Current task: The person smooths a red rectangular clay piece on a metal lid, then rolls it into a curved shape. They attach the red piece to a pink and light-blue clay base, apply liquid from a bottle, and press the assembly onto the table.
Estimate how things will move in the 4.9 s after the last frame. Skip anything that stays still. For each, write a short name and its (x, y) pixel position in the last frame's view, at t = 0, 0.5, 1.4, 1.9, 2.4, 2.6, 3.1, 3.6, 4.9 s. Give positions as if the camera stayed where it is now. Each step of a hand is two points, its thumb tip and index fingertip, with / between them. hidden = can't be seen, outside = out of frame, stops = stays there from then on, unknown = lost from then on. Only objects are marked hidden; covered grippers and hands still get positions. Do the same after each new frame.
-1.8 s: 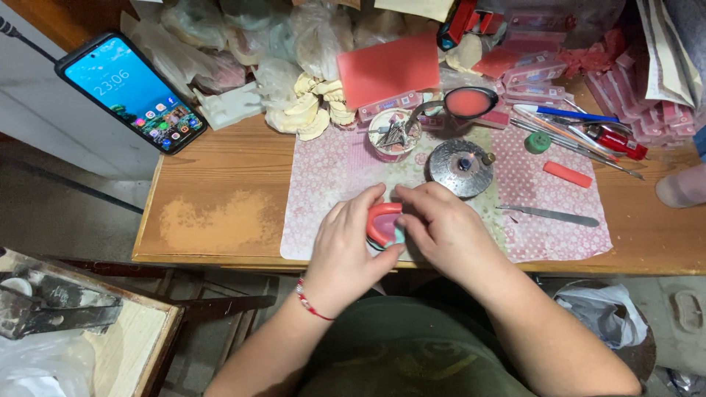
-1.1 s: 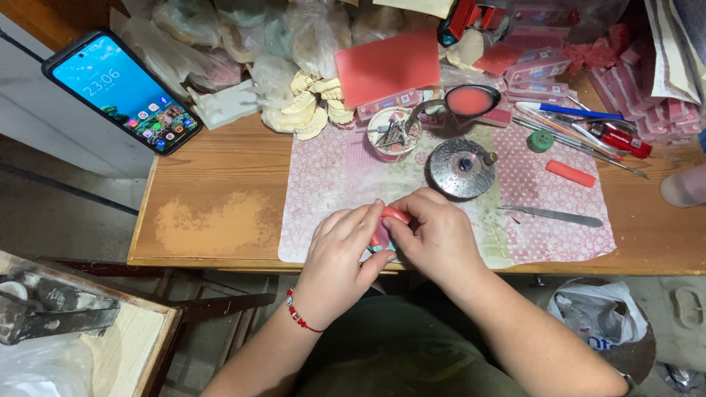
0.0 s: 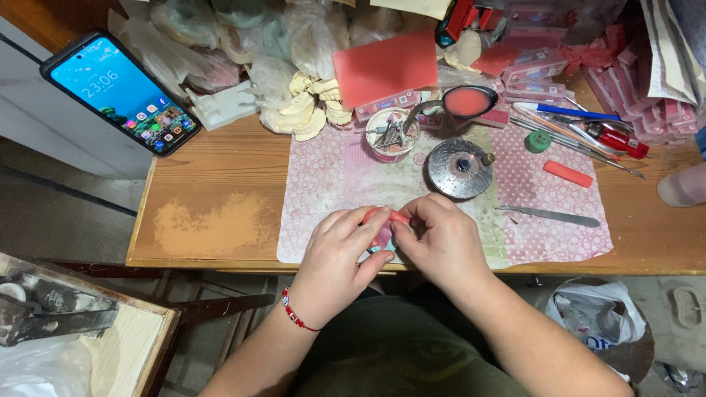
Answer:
light-blue dental cast with red wax rim: (383, 229) (383, 230) (380, 238) (326, 240) (268, 271) (173, 286) (67, 310) (300, 210) (343, 170)
translucent plastic bottle with nozzle: (683, 187) (683, 187) (683, 187) (683, 187) (683, 187) (683, 187) (683, 187) (683, 187) (392, 211)
left hand: (394, 250)/(393, 209) (393, 250)/(392, 209) (373, 269)/(361, 185) (339, 270)/(314, 209) (287, 309)/(261, 238) (210, 303)/(154, 264) (124, 342)/(41, 282) (314, 248)/(290, 186) (363, 198)/(330, 154)
right hand: (394, 226)/(402, 221) (399, 229)/(407, 221) (405, 258)/(406, 225) (360, 262)/(349, 218) (289, 267)/(281, 251) (248, 254)/(261, 191) (207, 365)/(183, 359) outside (372, 242)/(395, 194)

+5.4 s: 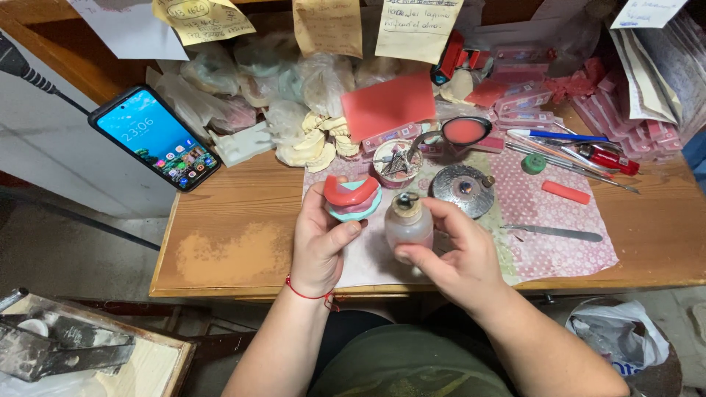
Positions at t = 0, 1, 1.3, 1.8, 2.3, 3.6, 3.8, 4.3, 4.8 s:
light-blue dental cast with red wax rim: (352, 197) (339, 191) (344, 192) (345, 193) (344, 194) (330, 191) (324, 189) (316, 186) (215, 224)
translucent plastic bottle with nozzle: (408, 225) (383, 231) (376, 234) (379, 233) (385, 234) (421, 223) (496, 216) outside hidden
left hand: (362, 223)/(341, 184) (369, 211)/(317, 182) (362, 210)/(318, 191) (360, 210)/(318, 192) (367, 211)/(317, 194) (344, 211)/(305, 177) (334, 212)/(305, 173) (323, 209)/(296, 169) (216, 250)/(197, 206)
right hand: (398, 249)/(414, 208) (374, 255)/(388, 211) (366, 254)/(379, 212) (366, 254)/(383, 212) (375, 252)/(392, 214) (419, 249)/(437, 207) (480, 241)/(514, 206) (696, 232)/outside (633, 245)/(609, 247)

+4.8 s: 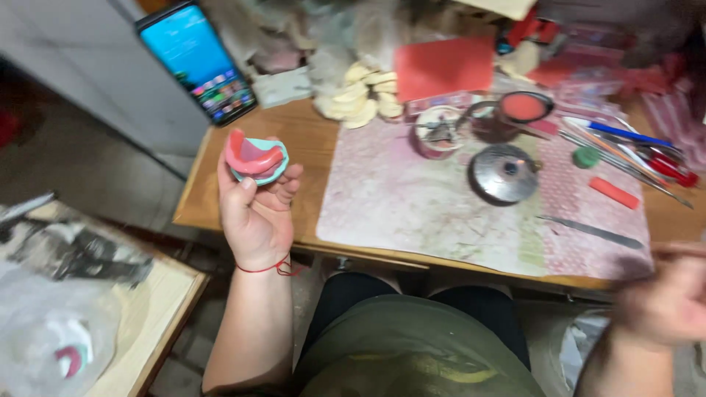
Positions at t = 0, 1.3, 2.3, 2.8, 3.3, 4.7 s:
light-blue dental cast with red wax rim: (256, 158) (225, 160) (254, 161) stops
left hand: (255, 183)/(239, 138) (195, 181)/(215, 134) (214, 164)/(228, 155) (206, 176)/(234, 165) (210, 172)/(241, 176) (213, 181)/(242, 178)
right hand: (684, 258)/(655, 255) (278, 147)/(270, 148) (282, 161)/(256, 147) (286, 170)/(251, 163) (288, 166)/(250, 164) (288, 159)/(256, 157)

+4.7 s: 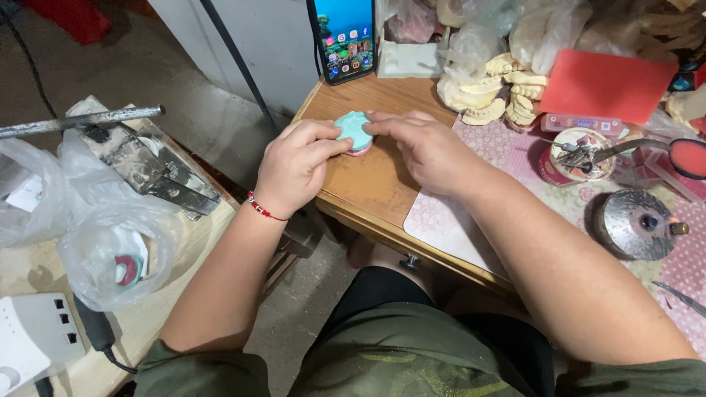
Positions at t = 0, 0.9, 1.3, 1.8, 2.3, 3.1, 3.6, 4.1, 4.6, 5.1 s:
left hand: (320, 143)/(350, 149) (323, 139)/(348, 150) (307, 148)/(329, 116) (311, 145)/(339, 124) (317, 144)/(348, 137) (325, 143)/(346, 153) (230, 263)/(248, 246) (140, 273)/(115, 278) (133, 277)/(130, 277) (210, 205)/(200, 213)
right hand: (400, 142)/(369, 130) (399, 148)/(369, 134) (396, 154)/(361, 146) (396, 153)/(362, 150) (399, 147)/(362, 139) (397, 151)/(364, 143) (416, 127)/(415, 118) (423, 119)/(420, 113) (393, 152)/(389, 146) (393, 180)/(395, 169)

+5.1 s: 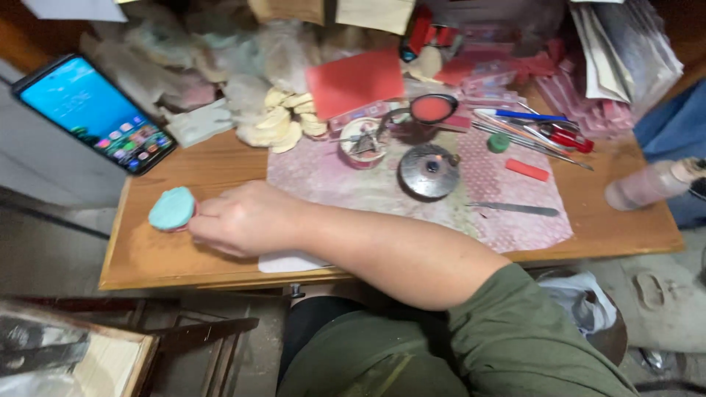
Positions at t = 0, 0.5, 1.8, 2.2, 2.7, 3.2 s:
horseshoe-shaped light-blue dental cast with pink base: hidden hidden outside outside (208, 365) (350, 216)
left hand: (84, 347)/(78, 360) outside outside outside outside/(197, 374) (361, 246)/(345, 223)
right hand: (200, 240)/(201, 229) (197, 236)/(192, 232) (233, 200)/(225, 194) (237, 191)/(229, 185) (303, 285)/(308, 284) (528, 188)/(531, 166)

